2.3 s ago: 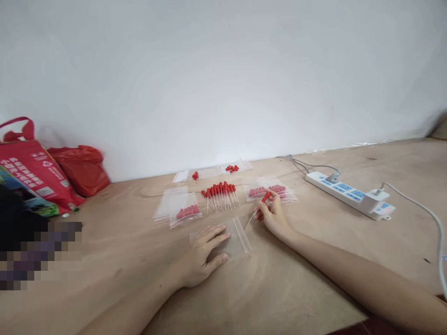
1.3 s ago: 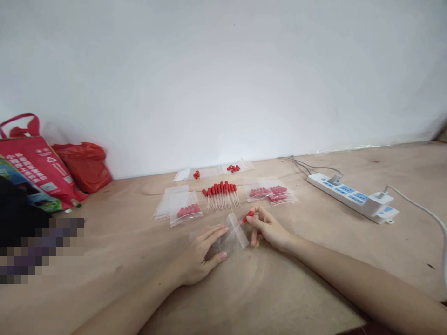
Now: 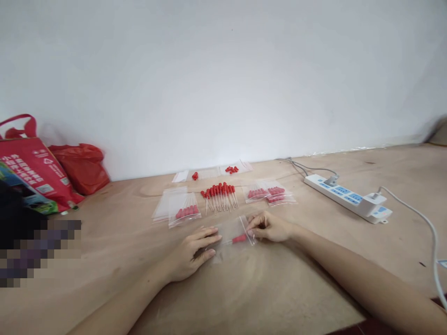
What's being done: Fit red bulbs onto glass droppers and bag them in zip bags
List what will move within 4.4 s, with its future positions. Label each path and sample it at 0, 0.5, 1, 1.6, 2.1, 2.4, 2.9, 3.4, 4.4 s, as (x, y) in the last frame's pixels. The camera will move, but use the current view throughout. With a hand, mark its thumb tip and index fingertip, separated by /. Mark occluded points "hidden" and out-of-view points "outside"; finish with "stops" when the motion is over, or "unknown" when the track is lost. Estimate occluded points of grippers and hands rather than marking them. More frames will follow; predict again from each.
glass dropper with red bulb: hidden (237, 193) (242, 197) (264, 210) (262, 209) (257, 214) (243, 222) (230, 236) (230, 236)
glass dropper with red bulb: hidden (233, 194) (239, 200) (257, 219) (257, 219) (257, 219) (257, 219) (251, 218) (261, 210)
left hand: (213, 251)/(223, 239) (212, 251)/(223, 239) (212, 251)/(223, 240) (213, 246)/(223, 238) (214, 248)/(212, 246) (216, 249)/(211, 248) (216, 251)/(220, 233) stops
right hand: (248, 233)/(248, 238) (238, 199)/(236, 198) (239, 200)/(239, 197) (266, 218)/(258, 199) (257, 209)/(267, 190) (261, 202)/(264, 200) (248, 217)/(251, 215) (246, 223)/(247, 225) (261, 202)/(266, 193)

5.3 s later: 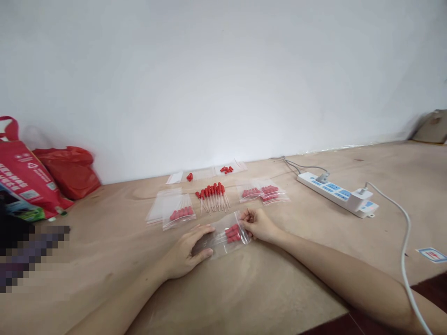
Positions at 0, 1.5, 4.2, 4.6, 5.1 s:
glass dropper with red bulb: hidden (254, 207) (223, 230) hidden hidden
glass dropper with red bulb: hidden (202, 200) (199, 196) (237, 214) (257, 205)
left hand: (211, 251)/(216, 232) (220, 242)/(223, 229) (206, 197)/(206, 191) (231, 221)/(234, 219) (217, 243)/(222, 231)
right hand: (237, 223)/(241, 221) (259, 192)/(263, 197) (243, 211)/(246, 209) (246, 206)/(246, 207) (266, 192)/(268, 194)

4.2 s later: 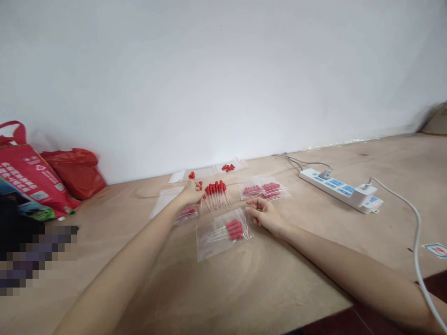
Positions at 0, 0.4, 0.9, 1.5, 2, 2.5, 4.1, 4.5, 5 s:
clear zip bag: (222, 234) (222, 234) (225, 231) (226, 232) (225, 231) (228, 232) (254, 186) stops
clear zip bag: (163, 200) (163, 200) (163, 200) (163, 200) (163, 200) (163, 200) (164, 196) (174, 203) (208, 252)
glass dropper with red bulb: (200, 195) (237, 211) (258, 202) (237, 213) (223, 223) hidden hidden hidden hidden
left hand: (208, 195)/(208, 189) (232, 218)/(235, 216) (219, 240)/(223, 228) (218, 240)/(222, 224) (217, 238)/(223, 223) (221, 251)/(236, 242) (155, 189)/(154, 187) (170, 195)/(172, 193) (202, 201)/(200, 199)
right hand: (244, 209)/(247, 206) (247, 203)/(247, 204) (267, 189)/(268, 191) (245, 207)/(251, 206) (231, 216)/(233, 218) (232, 217)/(239, 219) (258, 198)/(260, 192) (256, 200)/(257, 193) (256, 201)/(257, 195)

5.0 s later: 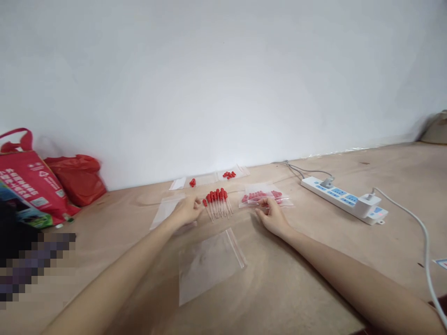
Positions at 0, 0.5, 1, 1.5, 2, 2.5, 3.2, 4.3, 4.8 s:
clear zip bag: (208, 263) (208, 263) (208, 263) (218, 257) (230, 240) (231, 241) (234, 237) (228, 241) (228, 249)
glass dropper with red bulb: (207, 208) (225, 216) (248, 226) (249, 222) (239, 230) (233, 241) stops
pair of glass droppers with red bulbs: hidden hidden hidden hidden hidden hidden (211, 203) (211, 202) (234, 232)
right hand: (258, 210)/(259, 204) (253, 212)/(255, 210) (242, 222)/(243, 214) (251, 207)/(254, 209) (247, 222)/(250, 217) (243, 238)/(251, 237) (256, 236)/(246, 235) (253, 232)/(250, 226) (245, 221)/(241, 222)

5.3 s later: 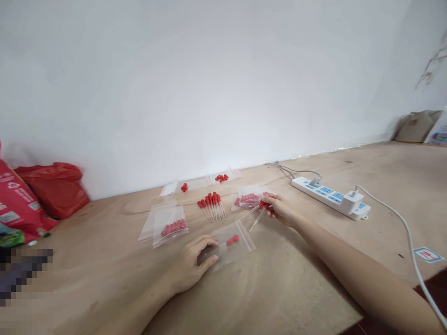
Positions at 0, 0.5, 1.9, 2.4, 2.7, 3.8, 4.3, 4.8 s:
clear zip bag: (229, 244) (229, 244) (227, 243) (226, 243) (227, 243) (225, 244) (221, 248) (221, 248)
pair of glass droppers with red bulbs: (260, 213) (263, 217) (242, 239) (232, 243) (228, 237) (223, 240) stops
left hand: (215, 254)/(219, 247) (217, 255)/(221, 246) (217, 256)/(220, 241) (217, 256)/(221, 240) (216, 256)/(220, 240) (218, 258)/(221, 241) (202, 201)/(200, 201) (203, 197)/(202, 199)
right hand: (261, 200)/(261, 204) (264, 205)/(265, 207) (249, 234)/(249, 230) (240, 232)/(245, 231) (235, 228)/(236, 231) (237, 245)/(243, 243) (242, 233)/(249, 232) (242, 231)/(249, 231)

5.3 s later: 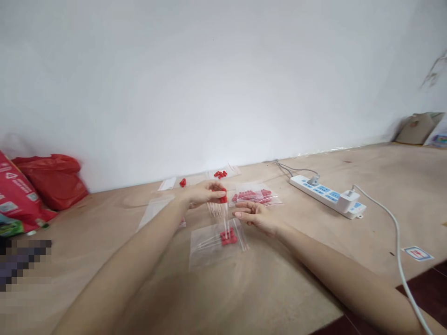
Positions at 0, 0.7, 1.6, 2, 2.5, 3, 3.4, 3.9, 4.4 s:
pair of glass droppers with red bulbs: (224, 207) (253, 211) (255, 211) (252, 215) (246, 217) (234, 232) (226, 238) (223, 242) (223, 245)
left hand: (227, 196)/(224, 192) (208, 248)/(220, 245) (209, 253)/(224, 243) (210, 253)/(224, 243) (210, 253)/(224, 238) (210, 253)/(220, 232) (211, 255)/(221, 233) unknown
right hand: (236, 215)/(234, 208) (250, 205)/(255, 203) (252, 204)/(259, 202) (247, 210)/(255, 206) (245, 212)/(252, 210) (240, 226)/(241, 225) (240, 234)/(239, 230) (236, 238)/(237, 235) (235, 237)/(239, 237)

